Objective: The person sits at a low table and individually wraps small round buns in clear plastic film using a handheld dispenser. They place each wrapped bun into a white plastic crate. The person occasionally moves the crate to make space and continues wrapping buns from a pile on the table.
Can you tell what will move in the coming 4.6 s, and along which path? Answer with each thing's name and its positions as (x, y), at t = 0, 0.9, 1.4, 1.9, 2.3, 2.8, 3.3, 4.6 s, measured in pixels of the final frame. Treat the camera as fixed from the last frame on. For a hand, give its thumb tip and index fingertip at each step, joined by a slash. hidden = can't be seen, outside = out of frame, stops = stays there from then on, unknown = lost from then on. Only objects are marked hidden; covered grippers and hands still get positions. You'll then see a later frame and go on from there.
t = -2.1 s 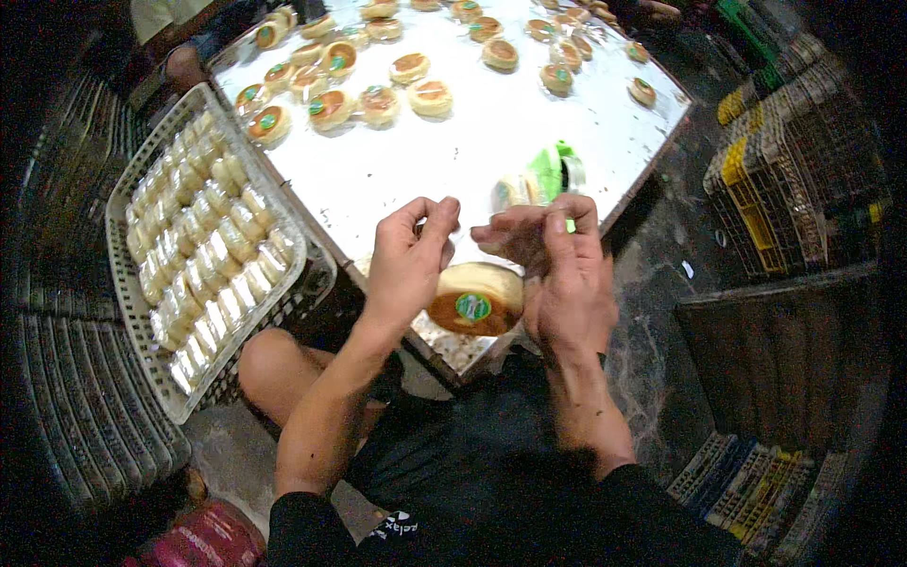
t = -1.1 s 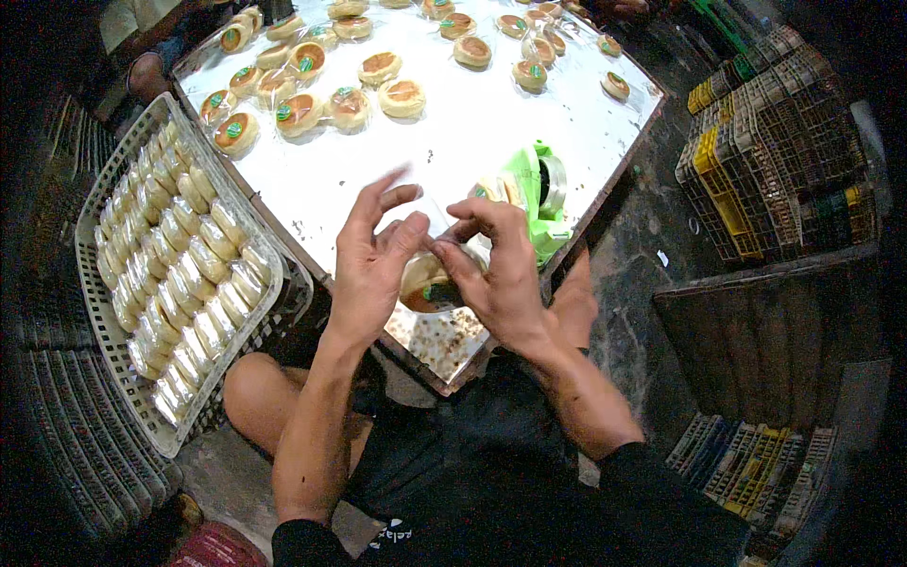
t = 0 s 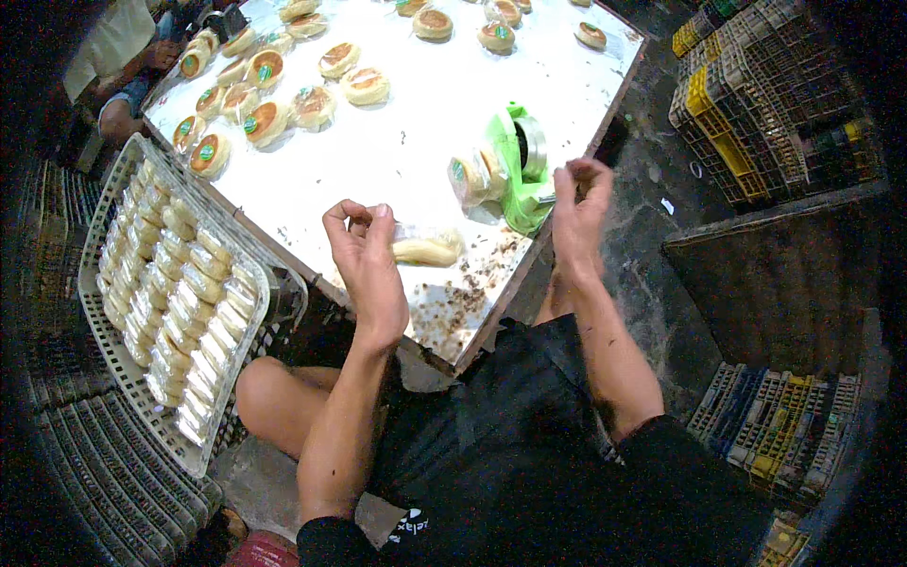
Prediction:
round bun in clear wrapper: (425, 247) (423, 251) (417, 166) (405, 194) stops
yellow plastic crate: hidden hidden (757, 556) (757, 556) (757, 556) outside outside (826, 494)
stack of grey and black crates: hidden hidden (675, 506) (675, 506) (675, 506) (675, 506) (660, 535) (695, 442)
left hand: (389, 212)/(366, 209) (421, 215)/(395, 204) (432, 182)/(407, 164) (290, 113)/(290, 102) (508, 51)/(484, 37) (354, 57)/(335, 57) (356, 76)/(342, 70) (423, 79)/(417, 69)
right hand: (547, 178)/(562, 172) (447, 228)/(453, 206) (569, 199)/(577, 181) (660, 363)/(667, 371) (769, 355)/(783, 368) unknown

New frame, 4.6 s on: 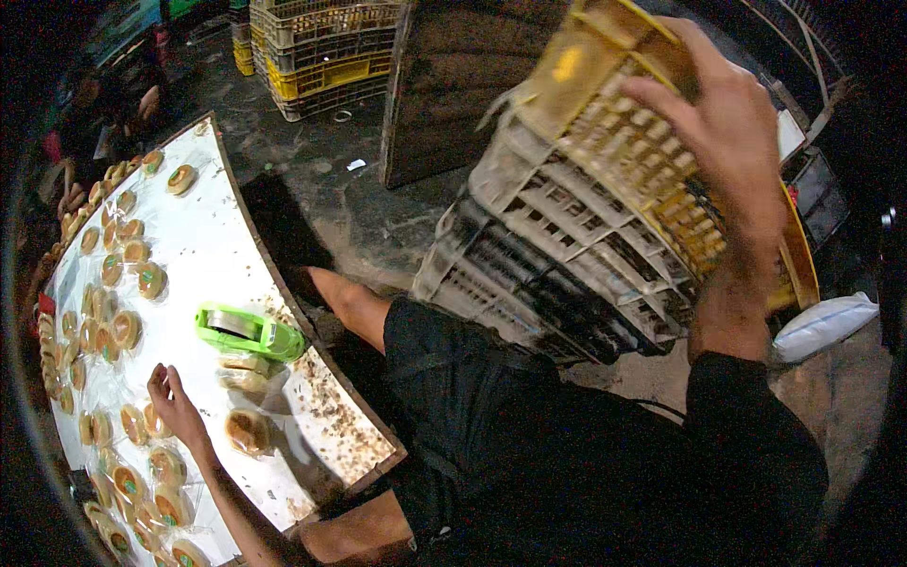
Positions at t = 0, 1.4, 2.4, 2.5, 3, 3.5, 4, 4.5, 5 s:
yellow plastic crate: (666, 149) (538, 12) (538, 12) (538, 12) (467, 30) (152, 160) outside outside outside
stack of grey and black crates: (553, 255) (383, 196) stops
left hand: (168, 372)/(160, 369) (369, 296)/(328, 262) (249, 311)/(238, 300) (206, 416)/(195, 402) (235, 554)/(224, 544) unknown
right hand: (641, 55)/(657, 30) (752, 229)/(740, 235) (415, 222)/(406, 223) (401, 179)/(387, 161) outside outside unknown

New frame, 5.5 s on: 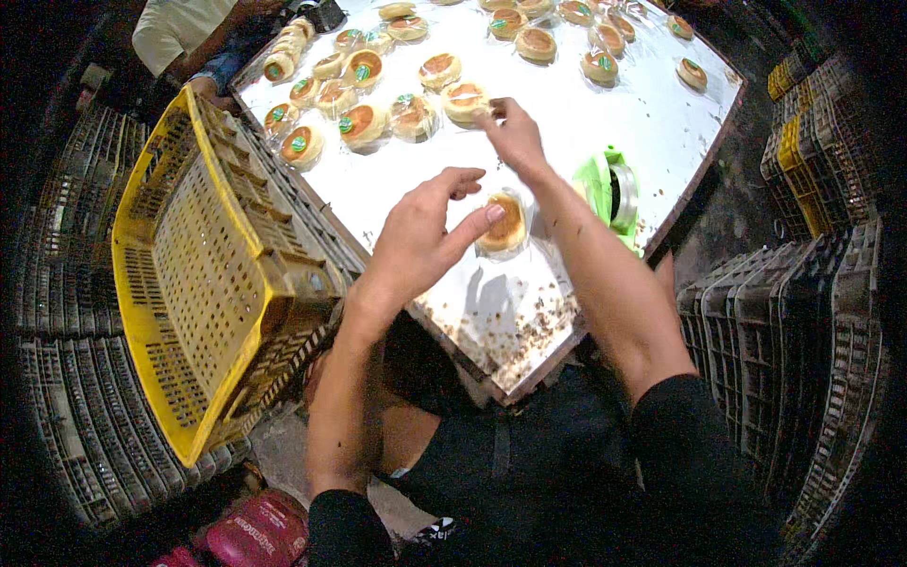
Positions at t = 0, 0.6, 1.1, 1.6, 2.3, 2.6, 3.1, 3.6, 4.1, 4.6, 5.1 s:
round bun in clear wrapper: (465, 102) (519, 153) (491, 296) (521, 335) (481, 320) (496, 313) (513, 287) (522, 284) (487, 273) (535, 216) (526, 212)
round bun in clear wrapper: (412, 116) (412, 116) (412, 116) (412, 116) (412, 116) (412, 116) (412, 116) (412, 116) (412, 116) (412, 116) (424, 190)
left hand: (486, 213)/(468, 177) (435, 177)/(417, 166) (441, 240)/(457, 226) (514, 280)/(501, 259) (471, 257)/(423, 202) (485, 256)/(454, 227) (495, 248)/(477, 249) (499, 246)/(485, 245) (463, 226)/(442, 210) (508, 193)/(475, 185) (433, 224)/(375, 189)
right hand: (465, 121)/(483, 115) (532, 145)/(542, 134) (568, 241)/(558, 238) (564, 249)/(557, 236) (500, 266)/(495, 249) (514, 262)/(520, 248) (631, 245)/(639, 245) (588, 273)/(580, 276) (497, 249)/(502, 228) (529, 184)/(515, 159) (425, 199)/(427, 158)

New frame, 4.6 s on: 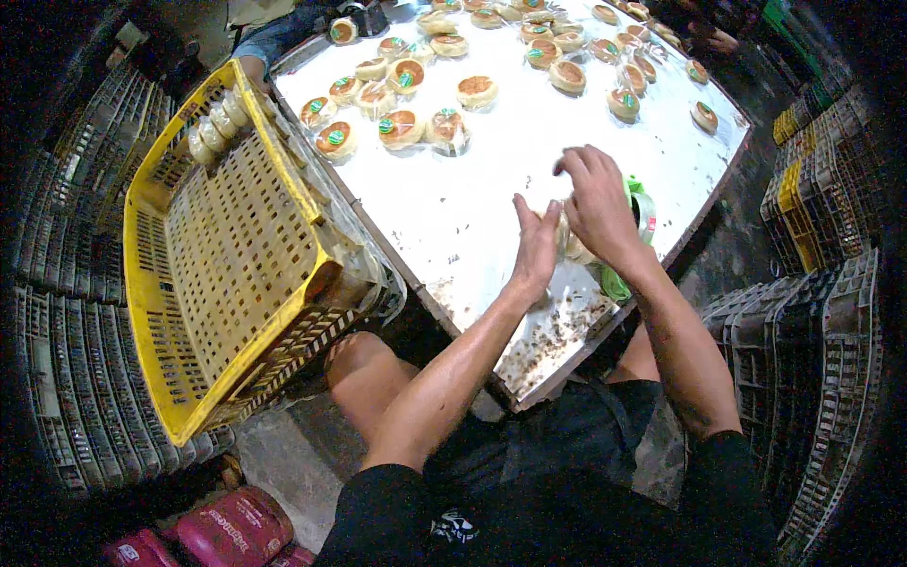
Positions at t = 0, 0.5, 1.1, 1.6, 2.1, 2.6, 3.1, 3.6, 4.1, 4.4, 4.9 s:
round bun in clear wrapper: (448, 130) (470, 191) (552, 304) (544, 322) (515, 305) (531, 292) (532, 282) (533, 254) (537, 282) (489, 194) (527, 221)
left hand: (544, 206)/(510, 196) (471, 225)/(423, 182) (550, 257)/(540, 248) (528, 265)/(512, 250) (518, 248)/(514, 236) (529, 259)/(510, 245) (527, 238)/(511, 228) (519, 216)/(501, 210) (537, 240)/(519, 230) (493, 196)/(484, 183) (466, 163)/(475, 173)
right hand: (564, 199)/(554, 175) (479, 195)/(483, 160) (596, 267)/(579, 266) (600, 265)/(588, 263) (529, 278)/(538, 245) (544, 256)/(547, 251) (650, 261)/(659, 265) (597, 293)/(588, 305) (542, 262)/(538, 243) (536, 191)/(543, 176) (489, 93)/(520, 97)

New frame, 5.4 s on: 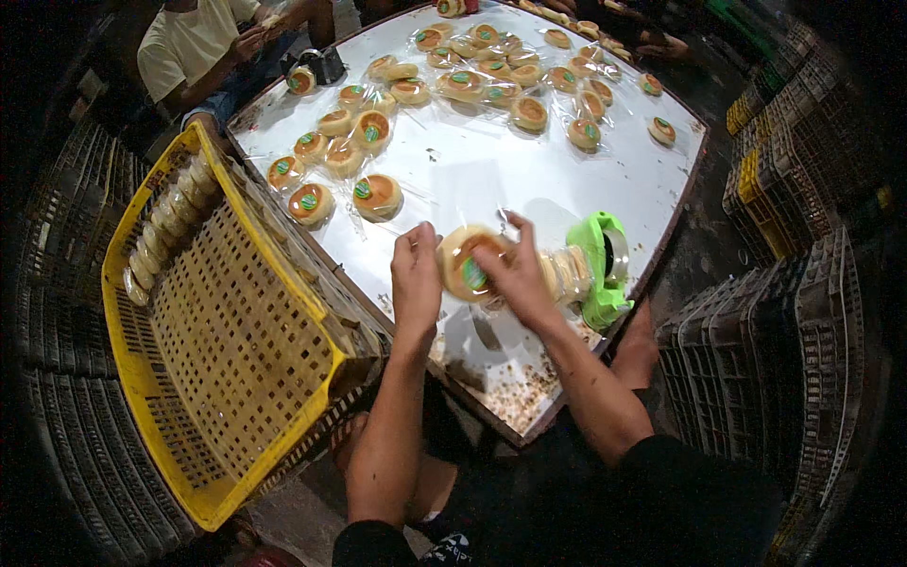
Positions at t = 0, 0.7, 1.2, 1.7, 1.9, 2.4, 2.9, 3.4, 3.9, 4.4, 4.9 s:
round bun in clear wrapper: (472, 262) (561, 355) (544, 354) (543, 353) (538, 362) (549, 349) (536, 338) (534, 339) (536, 374) (471, 305) (491, 296)
left hand: (431, 225)/(430, 229) (508, 263)/(497, 262) (513, 291)/(513, 289) (518, 305)/(478, 252) (518, 305)/(476, 256) (512, 302)/(491, 306) (498, 294)/(481, 298) (505, 300)/(491, 304) (528, 319)/(507, 310) (471, 263)/(456, 264) (410, 257)/(361, 223)
right hand: (485, 244)/(503, 217) (608, 268)/(601, 265) (521, 324)/(546, 279) (532, 316)/(533, 295) (528, 320)/(533, 304) (554, 308)/(566, 292) (614, 288)/(617, 298) (528, 313)/(529, 299) (532, 352)/(527, 334) (498, 230)/(496, 225) (413, 262)/(407, 253)

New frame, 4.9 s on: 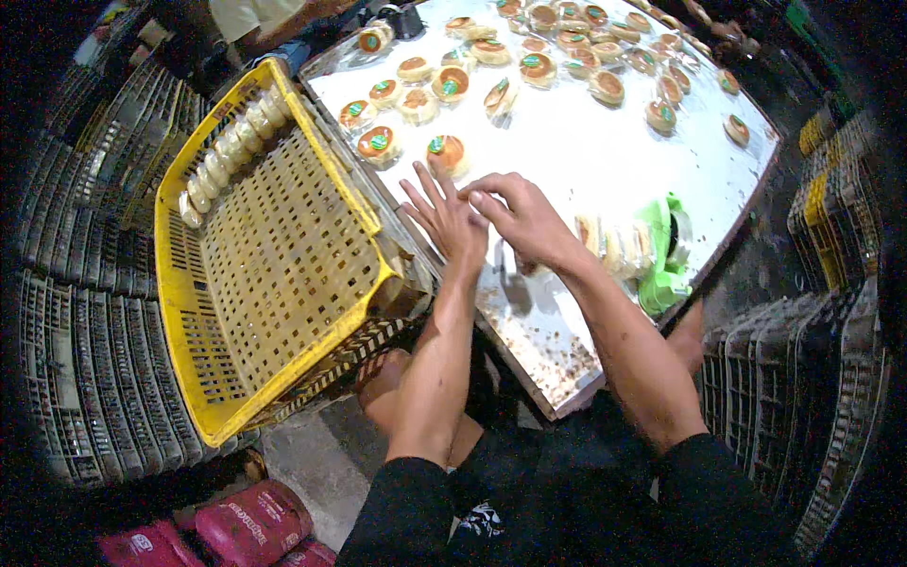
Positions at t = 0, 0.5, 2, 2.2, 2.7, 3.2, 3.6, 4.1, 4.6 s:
round bun in clear wrapper: (547, 255) (578, 255) stops
round bun in clear wrapper: (446, 155) (464, 145) (575, 287) (572, 314) (571, 301) (568, 312) (576, 315) (596, 312) (583, 297)
left hand: (474, 204)/(429, 162) (468, 184)/(422, 164) (527, 207)/(544, 223) (546, 216)/(551, 240) (563, 251)/(566, 248) (564, 262)/(533, 215) (579, 278)/(570, 255) (581, 268)/(558, 256) (577, 255)/(550, 234)
right hand: (477, 201)/(472, 194) (468, 155)/(456, 161) (650, 233)/(639, 233) (652, 234)/(641, 233) (576, 282)/(604, 237) (585, 285)/(582, 266) (596, 278)/(602, 269) (622, 285)/(643, 259) (676, 256)/(676, 270)

